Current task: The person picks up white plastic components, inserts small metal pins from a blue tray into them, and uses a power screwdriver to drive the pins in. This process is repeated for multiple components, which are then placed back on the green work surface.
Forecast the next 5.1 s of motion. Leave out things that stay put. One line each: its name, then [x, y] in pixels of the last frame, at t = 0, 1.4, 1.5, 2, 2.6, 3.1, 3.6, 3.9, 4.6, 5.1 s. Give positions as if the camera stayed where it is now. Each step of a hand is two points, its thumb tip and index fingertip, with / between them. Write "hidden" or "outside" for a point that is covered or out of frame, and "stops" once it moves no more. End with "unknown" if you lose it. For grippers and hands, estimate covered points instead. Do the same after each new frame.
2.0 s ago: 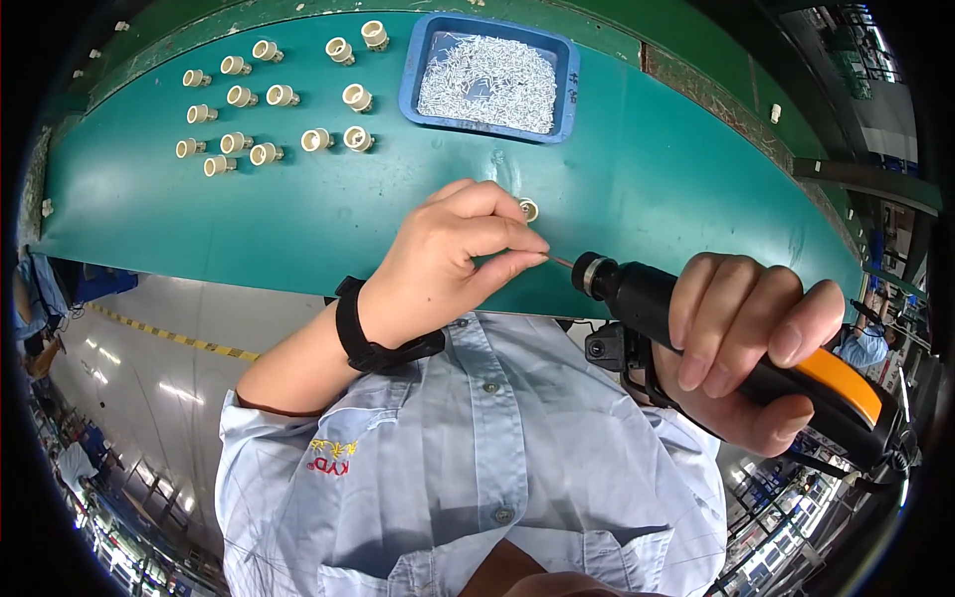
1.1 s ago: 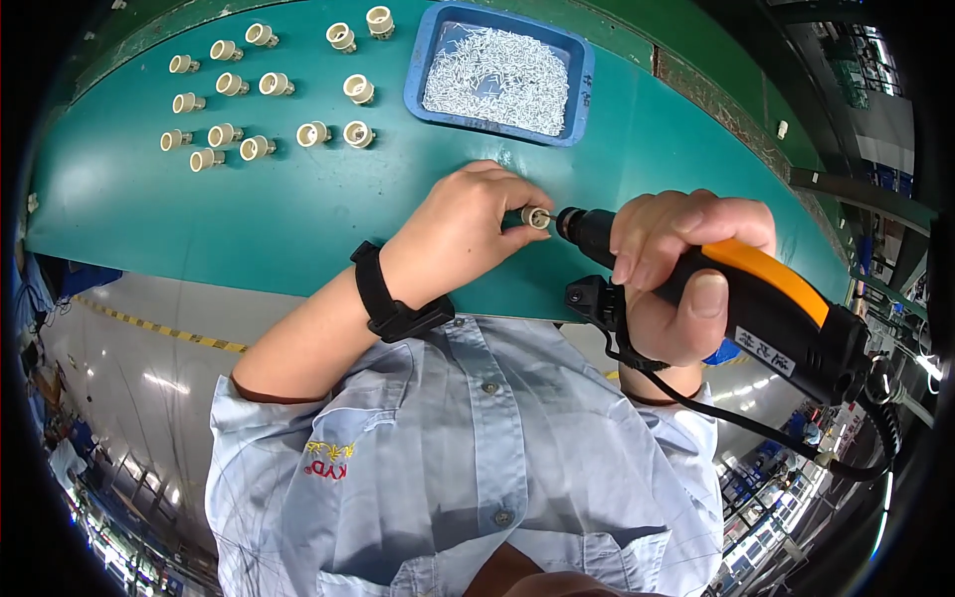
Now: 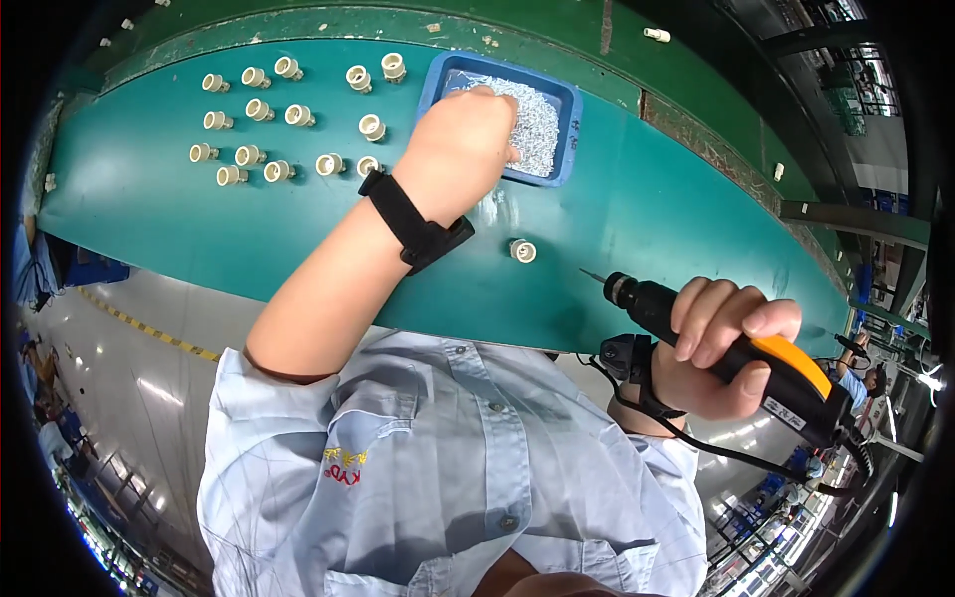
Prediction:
black and orange electric screwdriver: [728, 351] [708, 381] [707, 383] [693, 369] [679, 296] [656, 288] [771, 382] [747, 390] [746, 376] [740, 338]
white plastic lamp socket: [522, 251] [522, 251] [522, 251] [522, 251] [523, 252] [525, 255] [594, 164] [624, 123] [668, 61] [668, 61]
left hand: [517, 145]/[510, 133] [523, 300]/[525, 283] [520, 299]/[524, 284] [532, 282]/[533, 263] [525, 263]/[533, 240] [525, 265]/[532, 243] [622, 180]/[636, 153] [631, 41]/[633, 30] [708, 190]/[707, 187] [499, 243]/[516, 229]
right hand: [762, 393]/[760, 326] [761, 460]/[769, 375] [753, 464]/[762, 379] [740, 445]/[740, 350] [677, 288]/[656, 228] [637, 271]/[626, 234] [801, 448]/[816, 389] [746, 403]/[747, 370] [747, 381]/[746, 349] [743, 344]/[736, 298]

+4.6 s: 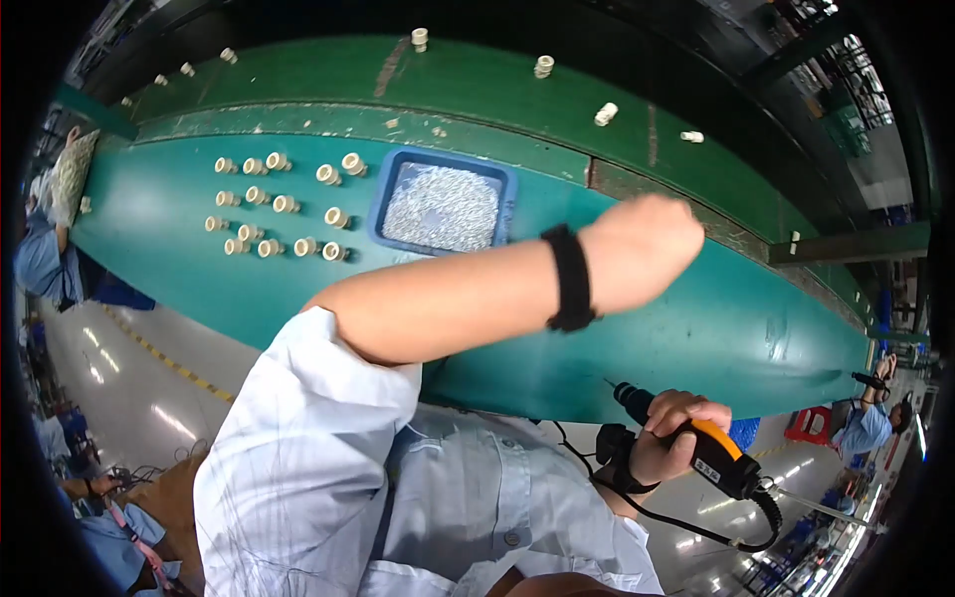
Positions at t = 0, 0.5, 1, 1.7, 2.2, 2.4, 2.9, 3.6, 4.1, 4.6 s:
black and orange electric screwdriver: [692, 437] [676, 389] [675, 401] [605, 327] [562, 316] [546, 309] [510, 272] [517, 310] [614, 287] [685, 373]
left hand: [650, 245]/[650, 241] [447, 316]/[462, 303] [447, 249]/[440, 231] [425, 199]/[420, 197] [425, 206]/[430, 198] [426, 216]/[429, 209] [419, 281]/[423, 272] [419, 302]/[423, 288] [461, 340]/[475, 297] [464, 324]/[465, 301]
right hand: [689, 443]/[696, 408] [644, 409]/[646, 359] [631, 416]/[636, 364] [583, 328]/[604, 303] [524, 350]/[544, 325] [495, 356]/[518, 330] [454, 356]/[475, 323] [457, 396]/[476, 356] [544, 291]/[564, 270] [662, 379]/[633, 326]

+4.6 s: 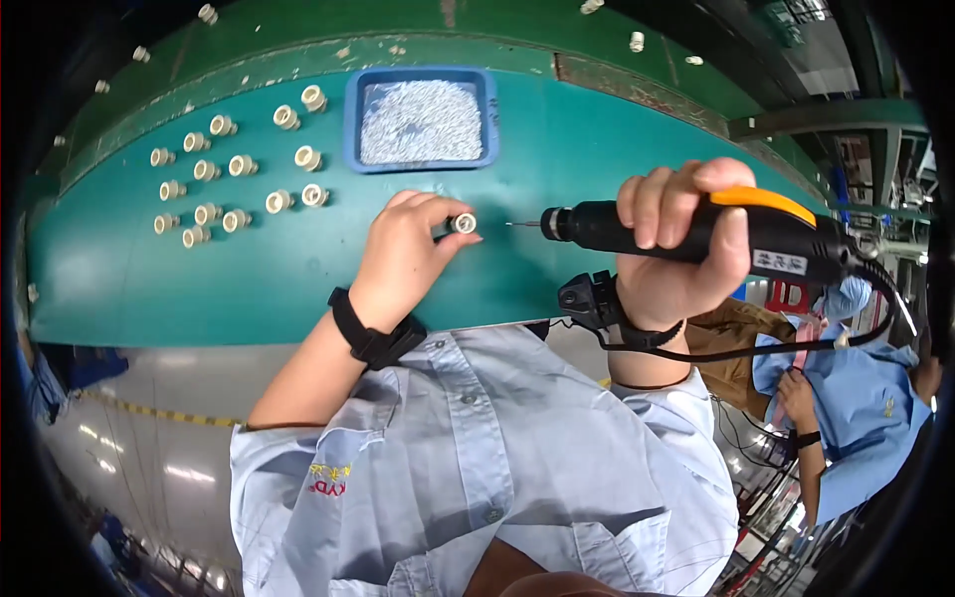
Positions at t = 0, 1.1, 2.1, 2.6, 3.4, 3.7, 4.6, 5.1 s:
black and orange electric screwdriver: [701, 236] [640, 239] [713, 256] stops
white plastic lamp socket: [591, 6] [591, 6] [620, 25] [611, 36] [584, 120] stops
white plastic lamp socket: outside outside outside outside outside outside [571, 136] [566, 156]
left hand: [470, 238]/[465, 213] [472, 242]/[469, 221] [383, 286]/[379, 255] [323, 300]/[330, 283] [327, 299]/[333, 279] [327, 298]/[332, 279] [327, 295]/[332, 277] [387, 282]/[387, 255]
right hand: [733, 208]/[691, 168] [522, 204]/[522, 175] [626, 25]/[641, 9] [605, 45]/[603, 35] [584, 123]/[584, 98] [571, 8]/outside [574, 155]/[563, 139] [567, 177]/[560, 142]

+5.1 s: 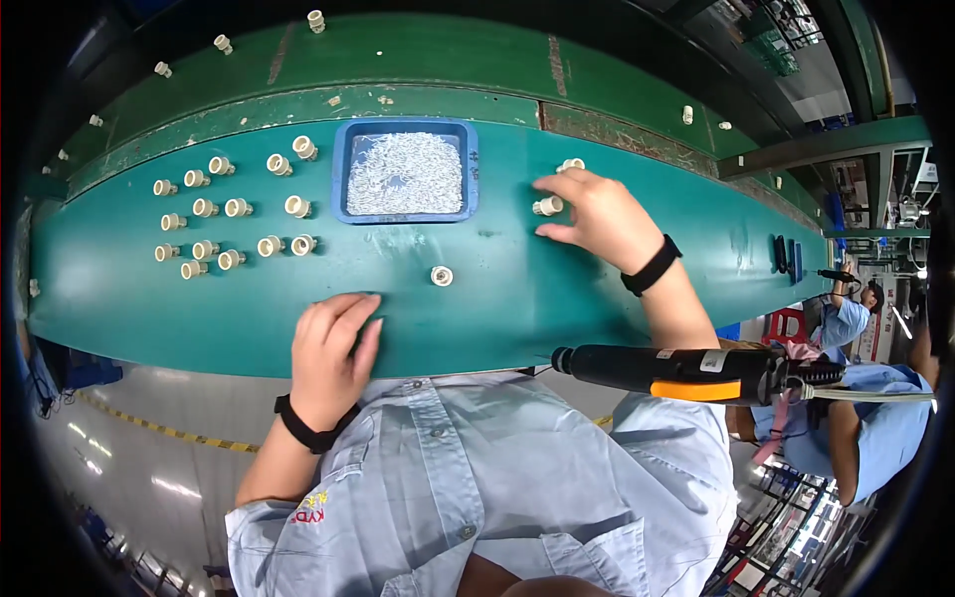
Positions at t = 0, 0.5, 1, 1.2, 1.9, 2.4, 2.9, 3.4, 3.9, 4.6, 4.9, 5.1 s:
black and orange electric screwdriver: [671, 372] [675, 309] [690, 333] [694, 324] [671, 293] [651, 398] [640, 380] [634, 304] [616, 294] [718, 342] [686, 351] [688, 367]
white plastic lamp socket: [442, 276] [440, 269] [445, 277] [445, 277] [445, 277] [445, 277] [445, 277] [447, 275] [452, 279] [515, 148] [539, 102] [559, 65]
left hand: [371, 322]/[371, 297] [461, 289]/[443, 246] [444, 270]/[449, 233] [408, 192]/[406, 176] [411, 164]/[415, 156] [458, 324]/[462, 311] [453, 320]/[458, 306] [458, 288]/[451, 263] [457, 290]/[453, 270] [535, 166]/[524, 152] [500, 55]/[496, 47] [498, 35]/[494, 9]
right hand: [550, 225]/[545, 191] [682, 383]/[680, 267] [687, 406]/[684, 303] [721, 407]/[685, 289] [650, 324]/[625, 247] [655, 430]/[667, 377] [628, 415]/[630, 339] [599, 319]/[566, 252] [511, 286]/[510, 239] [768, 394]/[762, 325] [701, 374]/[693, 328] [700, 370]/[693, 336]

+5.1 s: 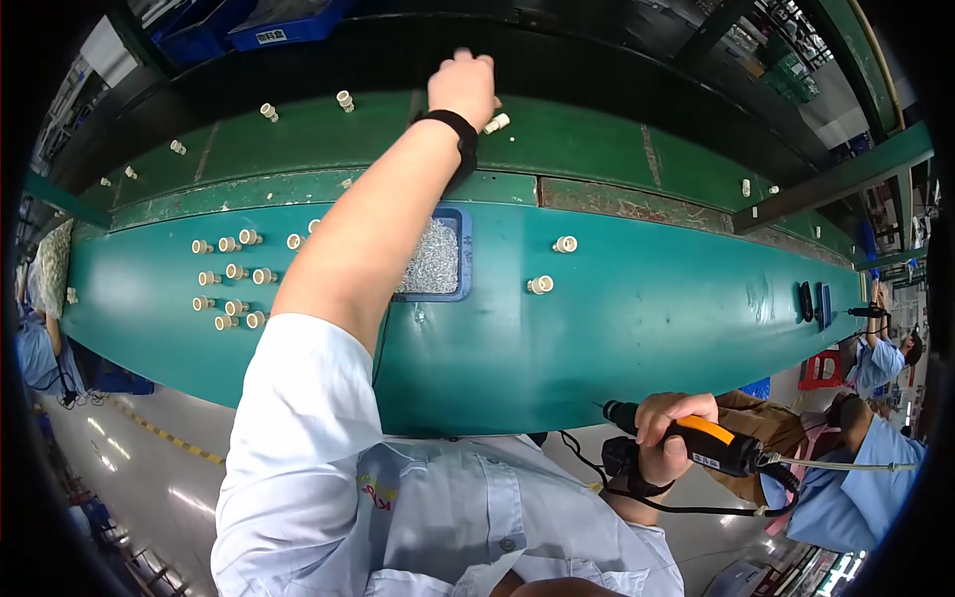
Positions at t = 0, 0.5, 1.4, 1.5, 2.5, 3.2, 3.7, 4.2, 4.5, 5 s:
black and orange electric screwdriver: [686, 434] [680, 403] [691, 362] [682, 365] [581, 415] [519, 436] [491, 389] [469, 372] [462, 368] [443, 368]
white plastic lamp socket: [391, 119] [391, 119] [391, 119] [391, 119] [391, 119] [391, 119] [418, 354] [413, 352] [411, 351] [419, 351]
left hand: [496, 109]/[490, 81] [480, 148]/[480, 129] [438, 335]/[439, 309] [434, 314]/[432, 288] [455, 362]/[454, 352] [453, 383]/[453, 367] [450, 361]/[450, 340] stops
right hand: [674, 448]/[675, 412] [649, 397]/[651, 366] [665, 333]/[664, 308] [669, 338]/[667, 312] [653, 449]/[621, 370] [549, 495]/[541, 398] [495, 400]/[489, 333] [456, 368]/[466, 318] [457, 377]/[464, 323] [422, 372]/[445, 332]

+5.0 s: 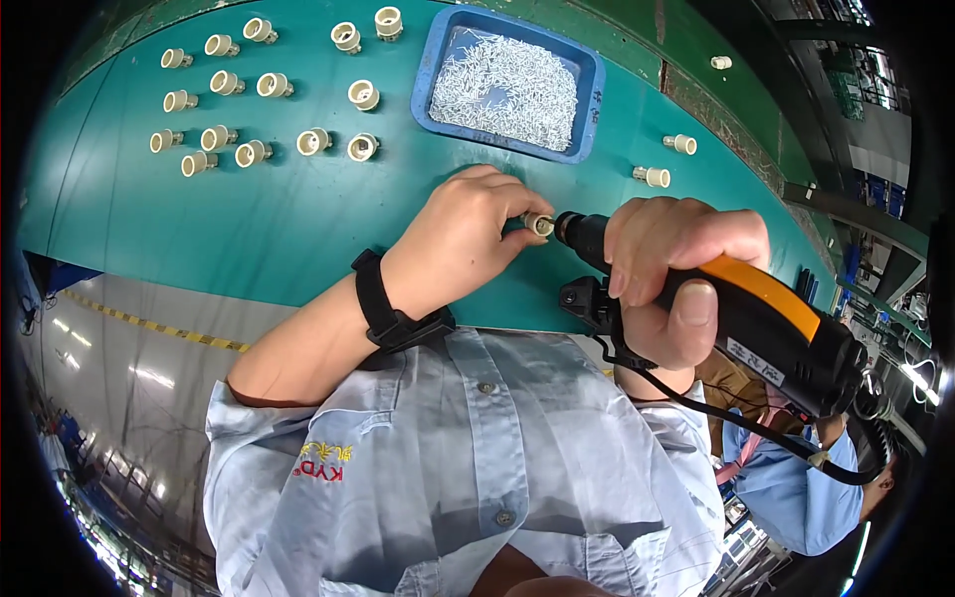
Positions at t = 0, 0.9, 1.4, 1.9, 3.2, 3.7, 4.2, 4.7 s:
black and orange electric screwdriver: [713, 298] [771, 348] [774, 362] [755, 378] [727, 308] [816, 299] [811, 276] [805, 291]
white plastic lamp socket: [540, 225] [555, 231] [555, 231] [555, 231] [538, 226] [609, 151] [671, 87] [716, 40]
left hand: [534, 235]/[543, 215] [526, 95]/[526, 88] [552, 221]/[559, 205] [542, 266]/[546, 245] [531, 232]/[542, 211] [657, 18]/outside outside [584, 233]/[597, 216]
right hand: [705, 305]/[687, 236] [779, 368]/[777, 308] [811, 432]/[817, 351] [782, 444]/[787, 368] [707, 290]/[688, 226] [818, 342]/[814, 301] [804, 305]/[789, 259] [810, 316]/[794, 267]

